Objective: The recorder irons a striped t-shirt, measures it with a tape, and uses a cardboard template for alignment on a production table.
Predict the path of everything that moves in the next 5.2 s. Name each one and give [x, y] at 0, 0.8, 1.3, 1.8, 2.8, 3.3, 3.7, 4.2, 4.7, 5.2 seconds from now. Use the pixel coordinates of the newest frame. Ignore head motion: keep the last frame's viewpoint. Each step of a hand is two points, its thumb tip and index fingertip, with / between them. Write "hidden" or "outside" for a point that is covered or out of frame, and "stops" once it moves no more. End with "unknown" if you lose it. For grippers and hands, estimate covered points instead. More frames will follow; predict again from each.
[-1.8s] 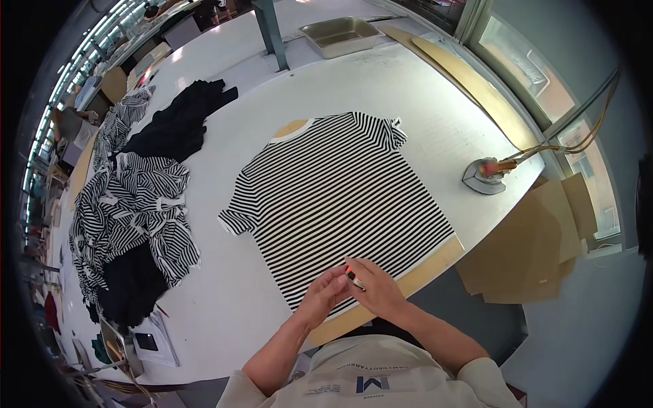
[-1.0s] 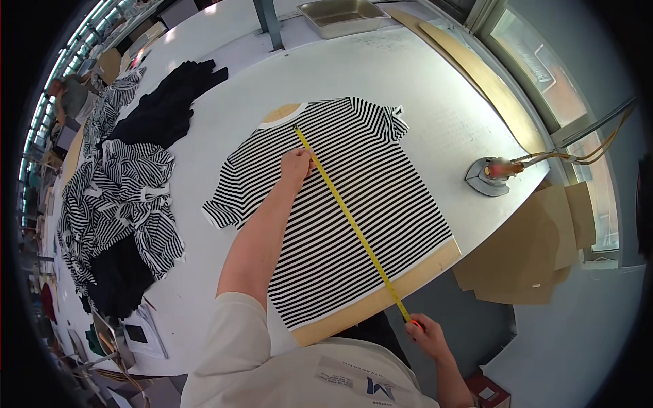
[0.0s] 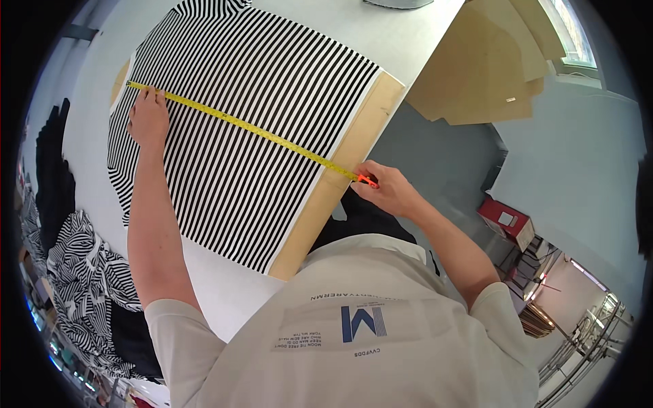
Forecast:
orange tape measure: [368, 182] [256, 224] [198, 303] [193, 320] stops
steam iron with red-tipped handle: [398, 3] [398, 3] outside [405, 18] [189, 79] [143, 75] [142, 54] [176, 73] [121, 110] [191, 109]
left hand: [162, 91]/[155, 92] [253, 209]/[277, 183] [217, 284]/[205, 295] [317, 189]/[283, 174] [144, 91]/[133, 82] [94, 122]/[95, 115] [127, 130]/[121, 113] [140, 102]/[135, 76] [132, 254]/[126, 256] [308, 181]/[296, 155]
right hand: [359, 187]/[361, 183] [263, 231]/[231, 201] outside [410, 12]/[415, 7] [176, 68]/[168, 66] [125, 69]/[127, 66] [131, 45]/[133, 43] [163, 58]/[161, 55] [104, 107]/[107, 104] [172, 97]/[171, 94]

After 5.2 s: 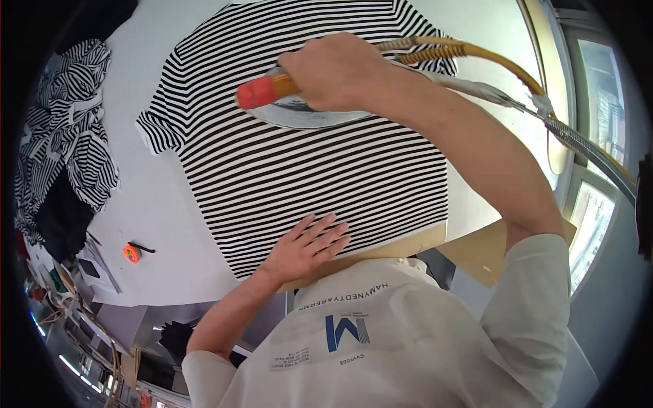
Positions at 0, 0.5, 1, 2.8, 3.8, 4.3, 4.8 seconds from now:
steam iron with red-tipped handle: [306, 102] [307, 127] [315, 181] [311, 209] [366, 210] [477, 174] [492, 171]
black and white striped t-shirt: [311, 143] [311, 143] [311, 143] [311, 143] [311, 143] [311, 143] [314, 124]
left hand: [330, 247]/[344, 227] [366, 269]/[379, 238] [396, 259]/[391, 229] [245, 265]/[230, 256] [250, 270]/[232, 261] [370, 244]/[361, 226] [427, 237]/[437, 214]
right hand: [313, 84]/[313, 77] [315, 115]/[315, 107] [322, 184]/[322, 176] [317, 225]/[306, 205] [379, 228]/[357, 213] [497, 182]/[504, 163] [432, 204]/[428, 203]

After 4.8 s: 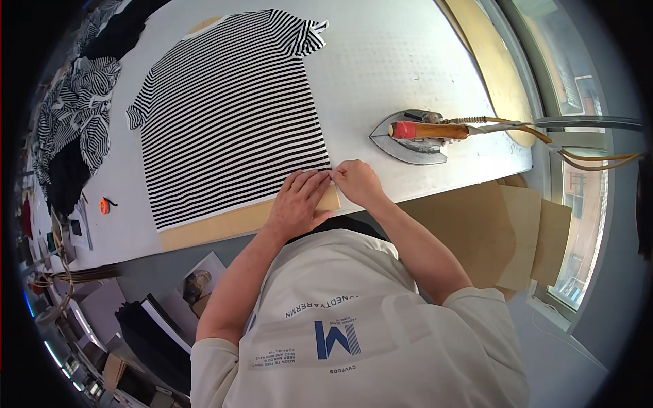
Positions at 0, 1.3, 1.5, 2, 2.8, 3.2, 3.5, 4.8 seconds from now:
steam iron with red-tipped handle: [411, 137] [298, 164] [277, 162] [241, 177] [307, 170] [440, 125] stops
black and white striped t-shirt: [233, 117] [225, 116] [225, 116] [225, 116] [225, 116] [225, 116] [223, 119] [233, 82]
tan cardboard shirt template: [247, 219] [247, 219] [247, 219] [247, 219] [247, 219] [247, 219] [240, 238] [131, 234]
left hand: [332, 212]/[332, 180] [321, 218]/[299, 187] [309, 227]/[284, 198] [263, 237]/[236, 211] [157, 234]/[147, 224] [176, 262]/[176, 262] [186, 268]/[184, 267] [265, 246]/[265, 236]
right hand: [339, 180]/[341, 183] [302, 142]/[302, 133] [291, 154]/[290, 145] [249, 174]/[242, 162] [314, 162]/[319, 129] [351, 54]/[362, 35] [220, 25]/[224, 22] unknown

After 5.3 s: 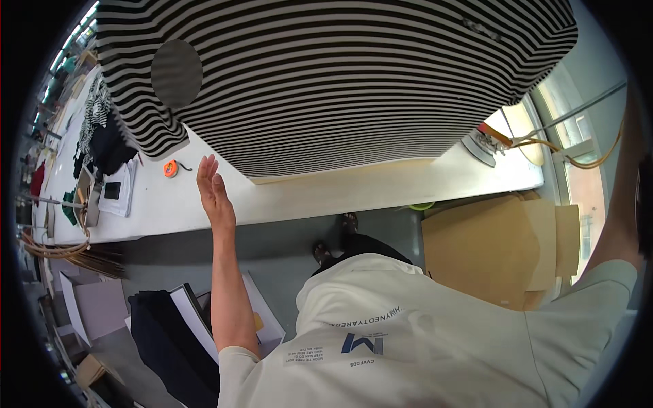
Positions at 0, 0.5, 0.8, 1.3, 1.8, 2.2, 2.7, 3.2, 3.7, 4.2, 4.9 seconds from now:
black and white striped t-shirt: [337, 92] [323, 92] [354, 99] [336, 99] [331, 109] [330, 113] [332, 123] [333, 125] [326, 125] [336, 123] [329, 130]
tan cardboard shirt template: [342, 169] [328, 166] [371, 150] [349, 161] [348, 189] stops
left hand: [215, 175]/[209, 158] [192, 175]/[193, 165] [226, 155]/[232, 151] [237, 180]/[244, 176] [245, 188]/[252, 191] [251, 194]/[255, 192] [246, 207]/[247, 208] [239, 199]/[238, 206] [225, 101]/[220, 103] [219, 108]/[214, 116] [234, 119]/[236, 111]

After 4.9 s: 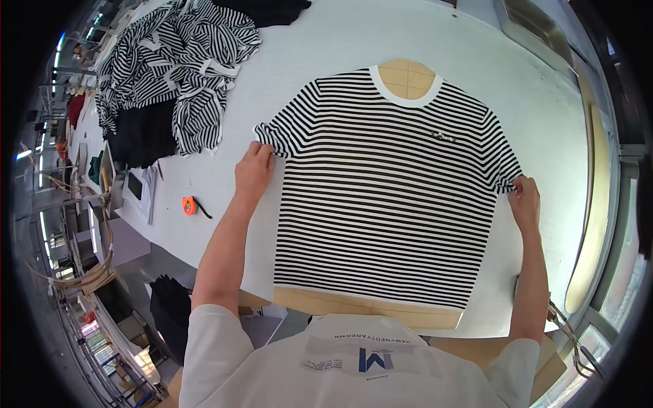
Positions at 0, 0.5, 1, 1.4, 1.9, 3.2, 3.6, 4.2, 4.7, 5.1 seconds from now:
steam iron with red-tipped handle: [520, 291] [520, 291] [520, 291] [523, 302] [407, 118] [421, 133] [505, 273] [527, 296] stops
left hand: [267, 162]/[271, 151] [258, 163]/[259, 153] [283, 167]/[282, 166] [278, 183]/[278, 190] [255, 166]/[256, 183] [246, 166]/[248, 183] [252, 163]/[254, 178] [388, 124]/[378, 95] [388, 138]/[377, 107] [388, 182]/[381, 152]
right hand: [516, 197]/[514, 182] [520, 202]/[518, 186] [566, 272]/[570, 255] [535, 304]/[543, 295] [421, 112]/[427, 91] [432, 131]/[429, 119] [512, 276]/[527, 265] unknown

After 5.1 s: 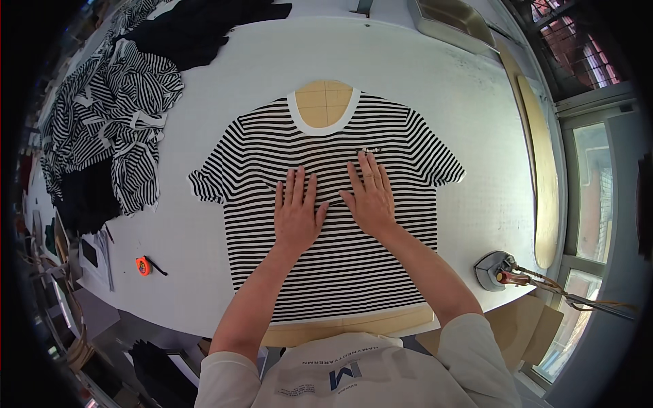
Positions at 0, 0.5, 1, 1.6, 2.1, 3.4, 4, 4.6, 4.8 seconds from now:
steam iron with red-tipped handle: [497, 271] [497, 271] [490, 274] [350, 90] [288, 110] [353, 222] [401, 221] [286, 244] [291, 250]
left hand: [326, 203]/[313, 175] [352, 285]/[363, 267] [360, 291]/[367, 270] [360, 296]/[369, 274] [360, 294]/[370, 273] [352, 327]/[365, 320] [349, 334]/[367, 326] [351, 331]/[368, 321] [353, 329]/[367, 315]
right hand: [343, 192]/[352, 165] [425, 247]/[425, 227] [500, 276]/[509, 263] [365, 83]/[373, 82] [297, 93]/[302, 92] [374, 210]/[377, 201] [403, 212]/[409, 204] [284, 238]/[286, 239] [290, 247]/[293, 245]

